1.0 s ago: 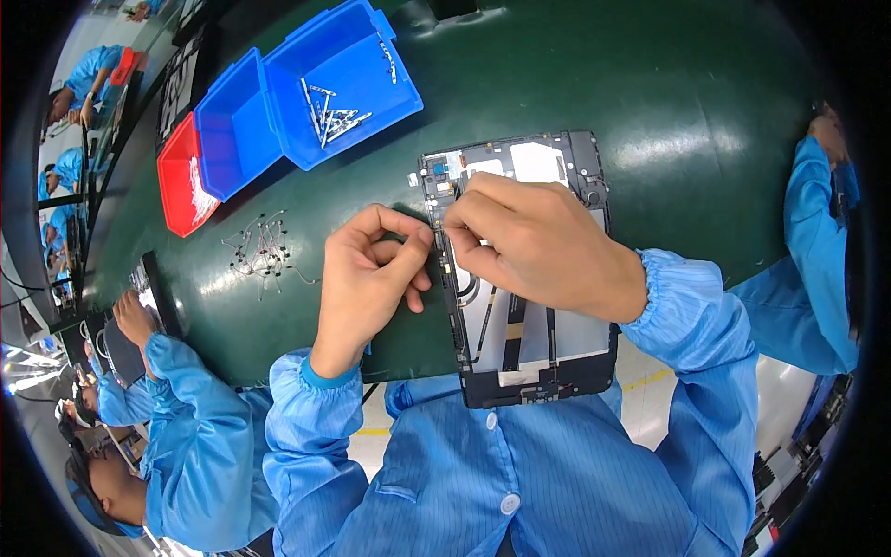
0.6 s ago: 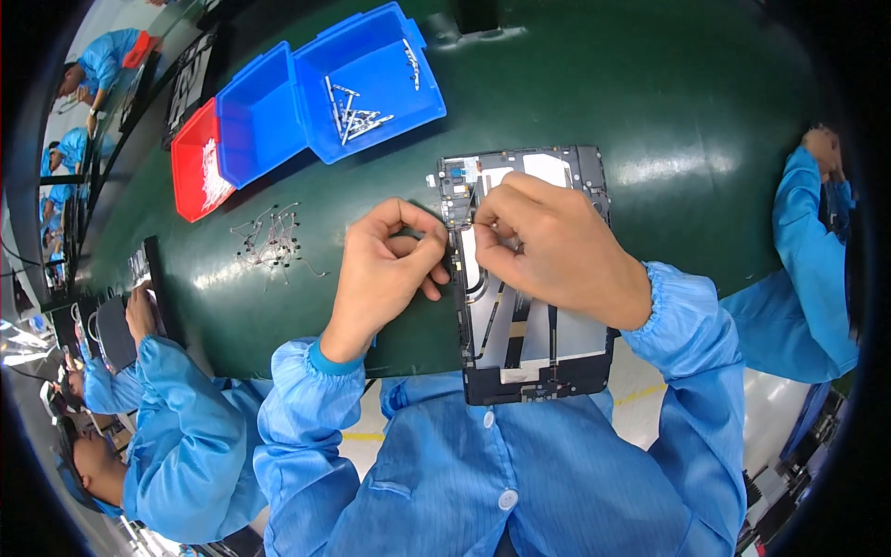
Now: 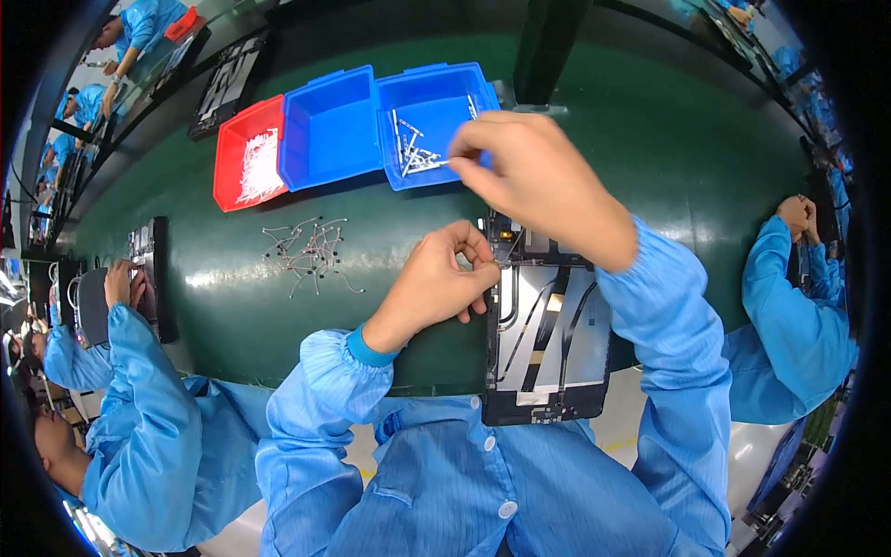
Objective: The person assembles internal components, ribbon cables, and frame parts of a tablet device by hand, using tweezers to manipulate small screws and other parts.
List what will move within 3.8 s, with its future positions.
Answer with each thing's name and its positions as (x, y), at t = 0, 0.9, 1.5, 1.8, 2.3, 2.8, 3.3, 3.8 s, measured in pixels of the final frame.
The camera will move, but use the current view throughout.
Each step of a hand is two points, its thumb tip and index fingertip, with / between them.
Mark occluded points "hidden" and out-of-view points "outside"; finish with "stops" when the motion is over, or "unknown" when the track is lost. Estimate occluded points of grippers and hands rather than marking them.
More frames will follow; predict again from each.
open tablet assembly in black holder: (548, 320) (548, 320) (548, 320) (548, 320) (548, 320) (548, 320) (547, 318) (582, 132)
small white button strip: hidden hidden (423, 165) (447, 199) (462, 232) (587, 183) (599, 283) (721, 234)
left hand: (496, 270)/(484, 261) (466, 226)/(458, 225) (418, 180)/(418, 187) (434, 193)/(436, 197) (448, 213)/(456, 226) (255, 176)/(247, 175) (518, 313)/(500, 282) (584, 235)/(580, 214)
right hand: (466, 165)/(470, 156) (445, 148)/(444, 145) (440, 159)/(440, 150) (465, 214)/(466, 200) (483, 235)/(481, 225) (593, 177)/(590, 184) (599, 291)/(602, 290) (733, 235)/(723, 228)

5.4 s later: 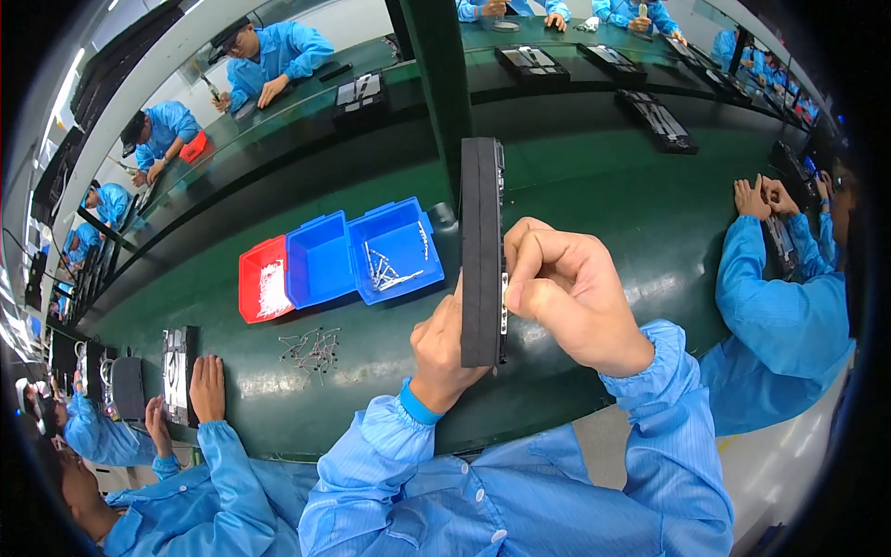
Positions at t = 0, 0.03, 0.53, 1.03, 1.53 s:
right hand: (511, 298)/(517, 301) (511, 298)/(517, 301) (514, 277)/(513, 274) (508, 298)/(509, 251) (506, 327)/(516, 253)

